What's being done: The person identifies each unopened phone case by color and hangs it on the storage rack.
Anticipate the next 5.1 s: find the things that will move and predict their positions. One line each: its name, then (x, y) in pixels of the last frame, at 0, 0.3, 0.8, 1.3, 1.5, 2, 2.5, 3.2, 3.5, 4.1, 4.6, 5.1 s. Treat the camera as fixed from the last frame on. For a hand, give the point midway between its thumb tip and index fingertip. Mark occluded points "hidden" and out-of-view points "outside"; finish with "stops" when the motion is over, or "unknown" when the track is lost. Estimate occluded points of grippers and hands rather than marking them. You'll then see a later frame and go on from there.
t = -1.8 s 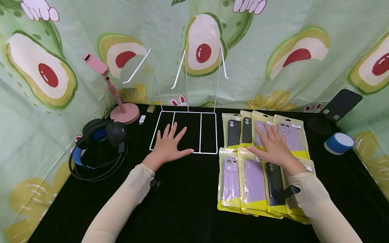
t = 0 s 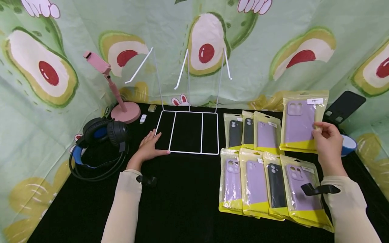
packaged purple phone case: (302, 122) (301, 105) (190, 120) (189, 103) (196, 88) (189, 80) stops
packaged purple phone case: (267, 134) (267, 134) (267, 134) (267, 134) (267, 134) (267, 134) (267, 134) (266, 134) (266, 134) (271, 119) (223, 119) (189, 123)
right hand: (311, 126) (310, 116) (217, 128) (204, 109) (206, 95) (217, 109) (258, 128) (270, 135) (272, 136) (281, 120) (241, 123) (206, 124)

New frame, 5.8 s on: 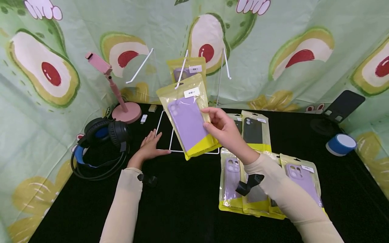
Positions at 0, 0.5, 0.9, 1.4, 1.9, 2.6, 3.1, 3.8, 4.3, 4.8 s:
packaged purple phone case: (189, 118) (191, 92) (186, 84) stops
packaged black phone case: (255, 132) (255, 132) (255, 132) (255, 132) (253, 130) (258, 127) hidden (225, 91) (223, 81) (222, 76)
right hand: (203, 117) (202, 98) (223, 116) (262, 128) (259, 132) (264, 125) (255, 126) (234, 96) (236, 94) (259, 116)

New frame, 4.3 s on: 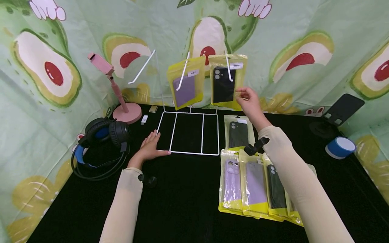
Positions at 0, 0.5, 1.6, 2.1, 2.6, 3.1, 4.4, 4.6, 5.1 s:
packaged black phone case: (239, 134) (239, 134) (240, 133) (256, 124) (271, 108) (240, 113) (227, 87) (225, 82) (225, 82)
right hand: (236, 96) (259, 118) (249, 136) (264, 129) (279, 119) (254, 124) (242, 104) (249, 114) (280, 142)

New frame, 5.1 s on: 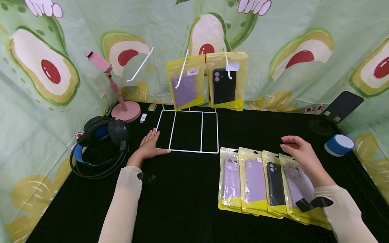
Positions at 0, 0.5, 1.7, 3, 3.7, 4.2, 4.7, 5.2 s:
packaged purple phone case: (302, 189) hidden (270, 163) (188, 105) (185, 92) stops

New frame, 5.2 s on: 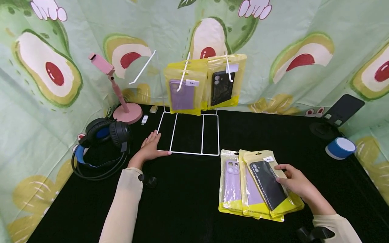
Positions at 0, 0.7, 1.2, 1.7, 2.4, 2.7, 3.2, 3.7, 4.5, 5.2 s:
packaged black phone case: (272, 183) (273, 150) (250, 125) (235, 116) (226, 93) (226, 88) stops
packaged purple phone case: (253, 188) (253, 188) (253, 188) (253, 188) (253, 188) (253, 188) (253, 188) (253, 188) (259, 182) (214, 149)
right hand: (275, 170) (281, 143) (262, 122) (247, 112) (239, 99) (250, 115) (270, 143) (272, 169) (266, 166) (230, 141)

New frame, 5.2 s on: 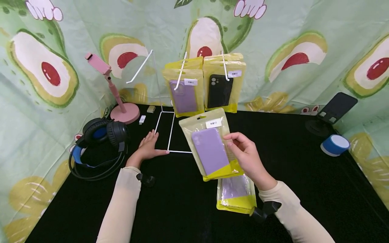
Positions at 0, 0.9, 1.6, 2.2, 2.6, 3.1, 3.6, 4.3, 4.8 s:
packaged purple phone case: (211, 146) (186, 107) (183, 94) stops
packaged purple phone case: (236, 188) (236, 188) (236, 188) (236, 188) (238, 179) (235, 179) (236, 157) (195, 133) (186, 120)
right hand: (227, 139) (201, 107) (222, 132) (250, 162) (250, 176) (243, 175) (250, 156) (212, 133) (200, 121)

